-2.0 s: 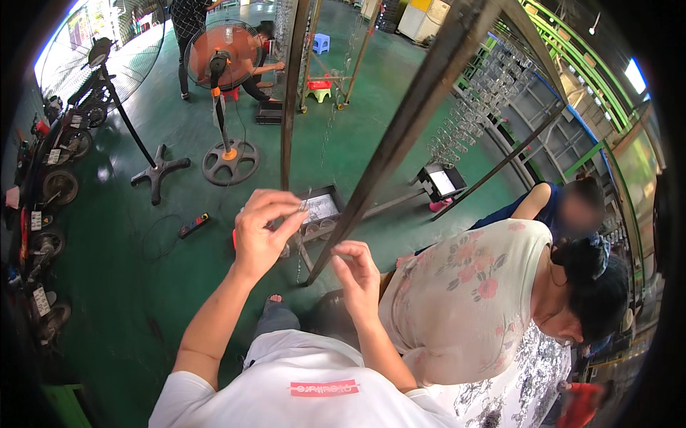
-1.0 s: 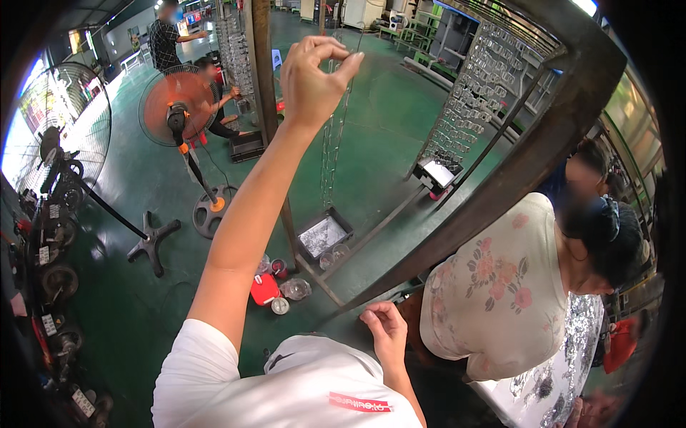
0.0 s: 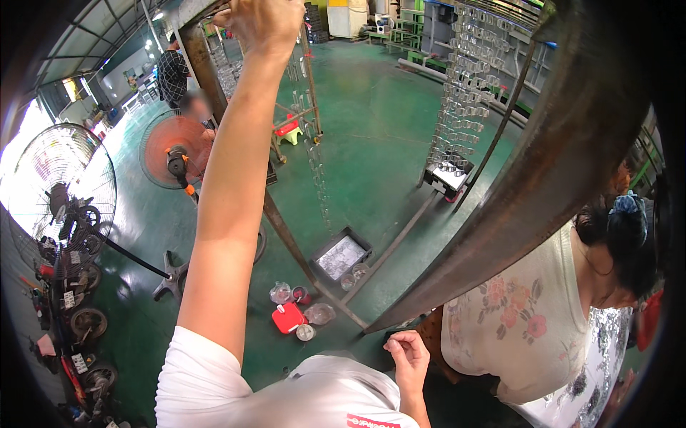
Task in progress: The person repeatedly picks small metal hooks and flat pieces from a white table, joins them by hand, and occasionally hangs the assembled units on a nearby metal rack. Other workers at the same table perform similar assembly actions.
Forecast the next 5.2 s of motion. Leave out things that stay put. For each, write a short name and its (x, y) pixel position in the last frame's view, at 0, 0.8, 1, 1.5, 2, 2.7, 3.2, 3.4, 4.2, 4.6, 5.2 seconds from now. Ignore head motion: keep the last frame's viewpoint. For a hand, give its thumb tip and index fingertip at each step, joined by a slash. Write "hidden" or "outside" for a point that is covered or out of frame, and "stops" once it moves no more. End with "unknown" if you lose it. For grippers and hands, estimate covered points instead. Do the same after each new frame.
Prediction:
long chain of hooks and flat pieces: (313, 144) (318, 160) (332, 159) (321, 180) (321, 180) (354, 196) (339, 200) (339, 200) (320, 159) (320, 159) hidden
left hand: outside outside outside (290, 20)/(269, 16) (301, 351)/(301, 345) (293, 404)/(293, 402) (293, 399)/(294, 397) (295, 399)/(296, 397) (294, 395)/(294, 393) (289, 374)/(291, 374) (364, 375)/(363, 372)
right hand: (391, 342)/(392, 340) (396, 352)/(396, 348) (399, 353)/(400, 349) (365, 348)/(366, 344) (332, 269)/(334, 269) (354, 242)/(357, 240) (345, 245)/(348, 244) (347, 249)/(350, 248) (347, 278)/(350, 275) (328, 336)/(328, 331) (420, 415)/(423, 412)

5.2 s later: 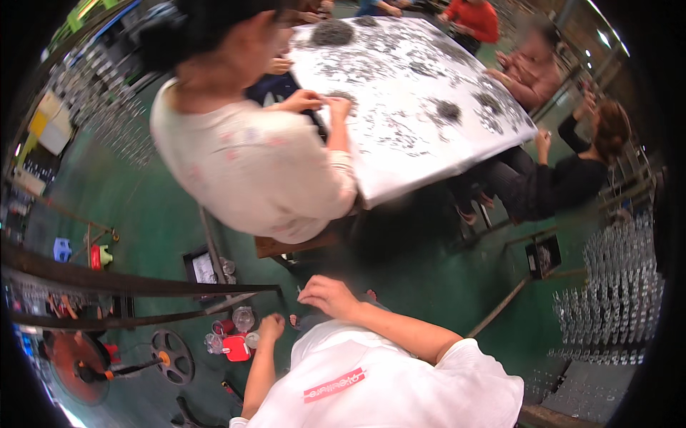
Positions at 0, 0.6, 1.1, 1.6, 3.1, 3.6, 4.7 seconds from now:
small wire hook: hidden (443, 228) (476, 204) (476, 151) (416, 123) (445, 103) (454, 99)
flat silver piece: hidden hidden hidden hidden (436, 120) (442, 109) (455, 101)
left hand: (282, 318)/(281, 317) (596, 254)/(624, 250) (458, 169)/(458, 170) (405, 130)/(403, 128) (437, 121)/(433, 118) (444, 114)/(441, 107) (426, 157)/(423, 154)
right hand: (305, 302)/(303, 298) (445, 228)/(446, 225) (480, 207)/(481, 203) (480, 154)/(480, 150) (421, 129)/(420, 126) (445, 100)/(443, 102) (455, 101)/(455, 100)

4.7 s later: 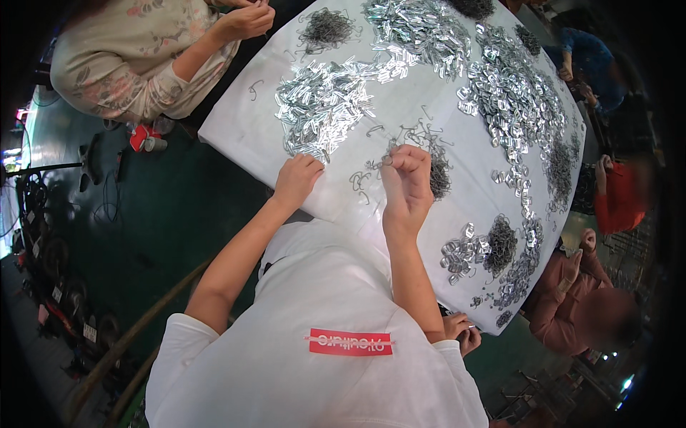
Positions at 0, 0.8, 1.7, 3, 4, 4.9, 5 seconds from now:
flat silver piece: hidden (377, 156) (377, 142) (341, 180) (288, 258) hidden hidden
small wire hook: hidden hidden (419, 109) (353, 178) (290, 260) hidden hidden
flat silver piece: hidden hidden hidden hidden (316, 178) (270, 236) (271, 240)
left hand: (321, 174)/(322, 168) (371, 159)/(373, 149) (365, 148)/(373, 134) (334, 186)/(336, 162) (311, 181)/(316, 176) (263, 236)/(268, 231) (265, 245)/(269, 239)
right hand: (381, 167)/(385, 165) (369, 174)/(376, 170) (420, 112)/(423, 114) (361, 181)/(362, 179) (291, 262)/(292, 261) (317, 216)/(324, 209) (350, 185)/(356, 181)

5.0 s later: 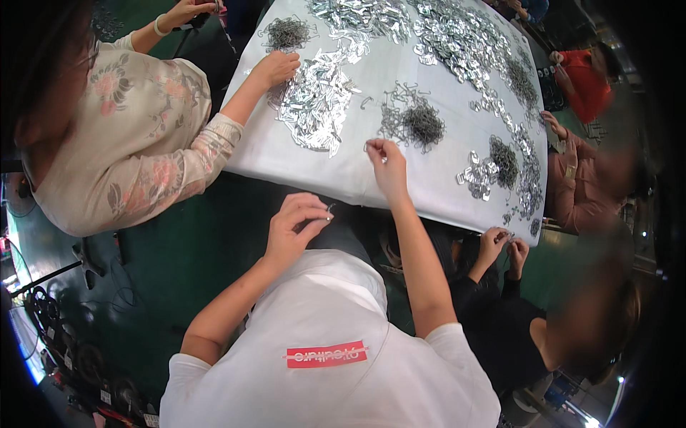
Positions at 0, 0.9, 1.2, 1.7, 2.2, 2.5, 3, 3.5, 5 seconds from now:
flat silver piece: (328, 216) (334, 220) (335, 223) (332, 227) (336, 221) (342, 214) (343, 212) hidden hidden
small wire hook: hidden (353, 109) (358, 139) (339, 239) (338, 229) (345, 221) (344, 220) (341, 216) hidden
flat silver piece: hidden hidden hidden hidden hidden hidden hidden (342, 204) (339, 221)
left hand: (323, 224)/(327, 216) (331, 228)/(333, 220) (332, 229)/(333, 221) (327, 233)/(329, 226) (330, 228)/(332, 219) (314, 171)/(316, 164) (326, 149)/(327, 143) (339, 206)/(339, 200) (337, 226)/(337, 220)
right hand: (367, 150)/(369, 146) (355, 108)/(361, 108) (357, 141)/(359, 144) (347, 232)/(355, 220) (344, 227)/(357, 223) (348, 223)/(362, 223) (345, 219)/(358, 217) (342, 220)/(352, 218) (386, 144)/(385, 140)

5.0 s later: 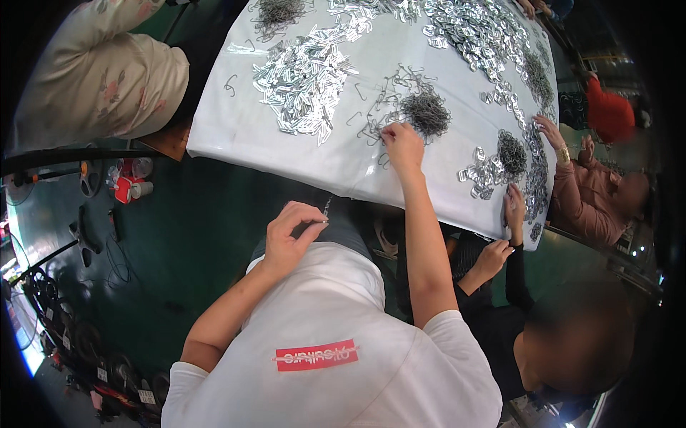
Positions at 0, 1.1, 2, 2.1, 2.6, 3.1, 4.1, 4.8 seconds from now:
flat silver piece: (324, 220) (316, 225) (323, 214) (321, 214) (331, 208) hidden hidden hidden
small wire hook: hidden (345, 122) (327, 218) (327, 221) (326, 219) (317, 221) hidden hidden
flat silver piece: hidden hidden hidden hidden hidden (327, 130) (312, 212) (314, 218)
left hand: (322, 225)/(321, 219) (315, 228)/(315, 222) (316, 221)/(318, 205) (312, 208)/(315, 194) (320, 124)/(330, 120) (326, 138)/(328, 130) (308, 219)/(310, 210) (313, 222)/(314, 213)
right hand: (385, 135)/(385, 131) (344, 128)/(350, 125) (328, 220)/(331, 217) (326, 223)/(330, 220) (325, 224)/(329, 222) (316, 223)/(319, 220) (361, 148)/(364, 143) (377, 124)/(376, 125)

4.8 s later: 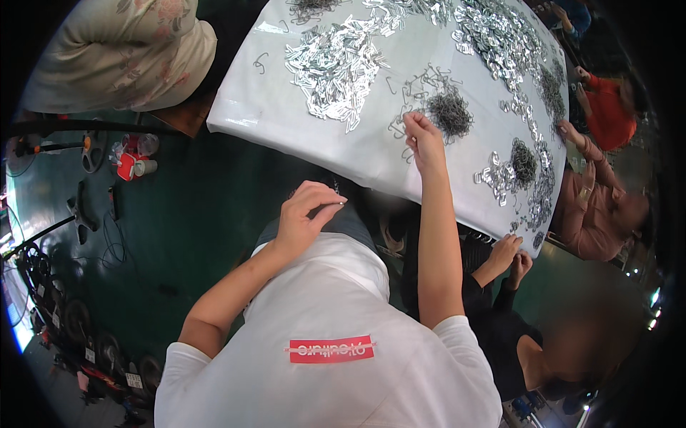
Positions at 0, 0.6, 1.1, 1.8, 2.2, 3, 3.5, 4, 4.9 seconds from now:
small wire hook: (408, 116) (354, 210) (340, 217) (349, 211) (351, 206) hidden hidden hidden hidden
flat silver piece: hidden hidden hidden (358, 152) (357, 193) (353, 200) (354, 204) (360, 209) (362, 198)
small wire hook: (389, 83) (389, 83) (389, 83) (389, 83) (389, 83) (388, 84) (381, 156) (369, 213) (366, 204)
left hand: (338, 207)/(341, 198) (338, 220)/(346, 211) (341, 138)/(337, 129) (353, 159)/(356, 152) (352, 199)/(356, 191) (349, 203)/(353, 196) (348, 208)/(355, 199) (353, 212)/(360, 192) (356, 139)/(358, 131)
right hand: (405, 118)/(403, 119) (351, 218)/(353, 217) (340, 220)/(343, 217) (349, 213)/(353, 210) (348, 209)/(354, 207) (387, 88)/(393, 89) (383, 161)/(379, 162) (372, 212)/(372, 210) (364, 206)/(366, 206)

